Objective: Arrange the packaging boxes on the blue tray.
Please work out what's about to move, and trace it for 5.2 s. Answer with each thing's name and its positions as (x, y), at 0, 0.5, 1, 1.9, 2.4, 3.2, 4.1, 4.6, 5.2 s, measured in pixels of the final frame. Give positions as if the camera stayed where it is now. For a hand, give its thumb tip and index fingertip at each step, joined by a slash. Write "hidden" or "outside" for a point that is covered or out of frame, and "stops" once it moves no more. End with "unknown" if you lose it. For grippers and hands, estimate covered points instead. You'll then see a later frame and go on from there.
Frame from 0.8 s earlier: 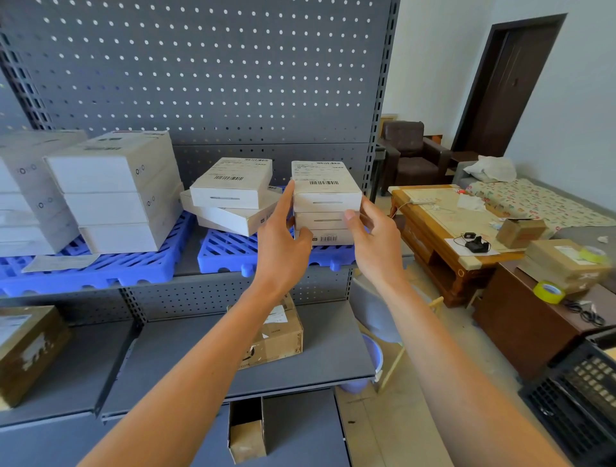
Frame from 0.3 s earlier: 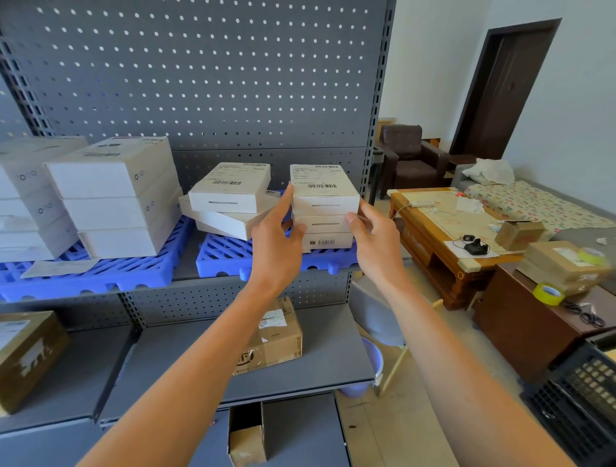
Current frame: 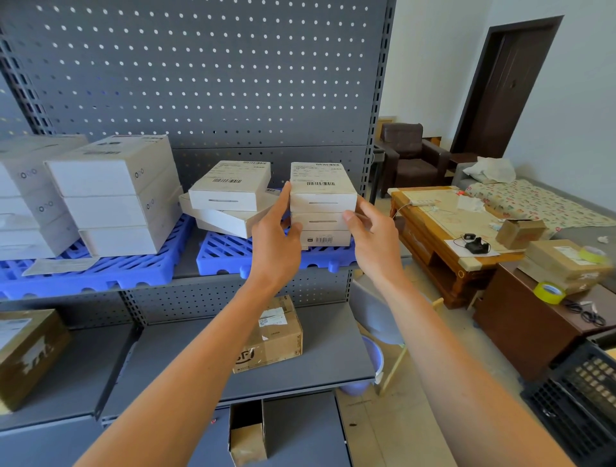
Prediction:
left hand: (292, 226)/(282, 184) (292, 224)/(281, 184) (295, 223)/(295, 173) (304, 227)/(305, 184) (302, 231)/(297, 193) (252, 223)/(248, 199) (241, 223)/(198, 179) (221, 226)/(196, 183) (194, 222)/(191, 184)
right hand: (347, 211)/(346, 193) (348, 212)/(346, 194) (354, 202)/(345, 187) (347, 219)/(342, 196) (346, 230)/(344, 202) (304, 232)/(305, 206) (264, 241)/(255, 203) (263, 226)/(259, 195) (239, 197)/(247, 181)

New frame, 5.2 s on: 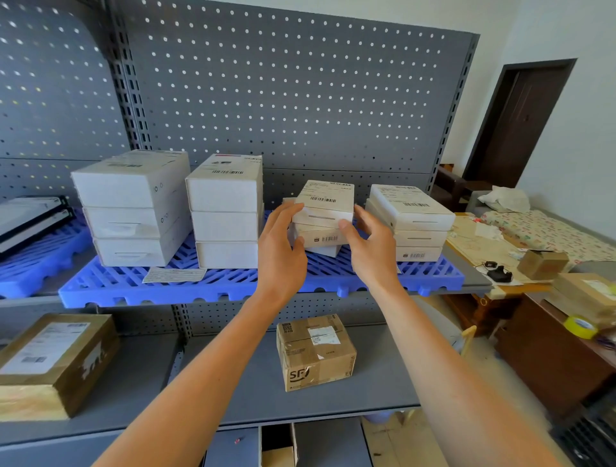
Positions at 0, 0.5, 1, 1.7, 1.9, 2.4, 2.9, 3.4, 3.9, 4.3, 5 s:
stack of three small white boxes: (322, 218) (320, 217) (320, 216) (326, 213) (333, 214) (336, 218) stops
left hand: (297, 241)/(301, 205) (291, 240)/(294, 197) (292, 241)/(287, 190) (301, 235)/(294, 193) (308, 230)/(299, 196) (311, 237)/(309, 203) (312, 233)/(311, 200) (310, 241)/(310, 206) stops
right hand: (343, 220)/(347, 204) (343, 220)/(341, 205) (339, 226)/(345, 204) (351, 244)/(342, 203) (357, 241)/(351, 199) (360, 249)/(354, 206) (367, 247)/(354, 204) (360, 258)/(354, 212) (360, 255)/(350, 213) (359, 251)/(351, 212) (358, 254)/(358, 210)

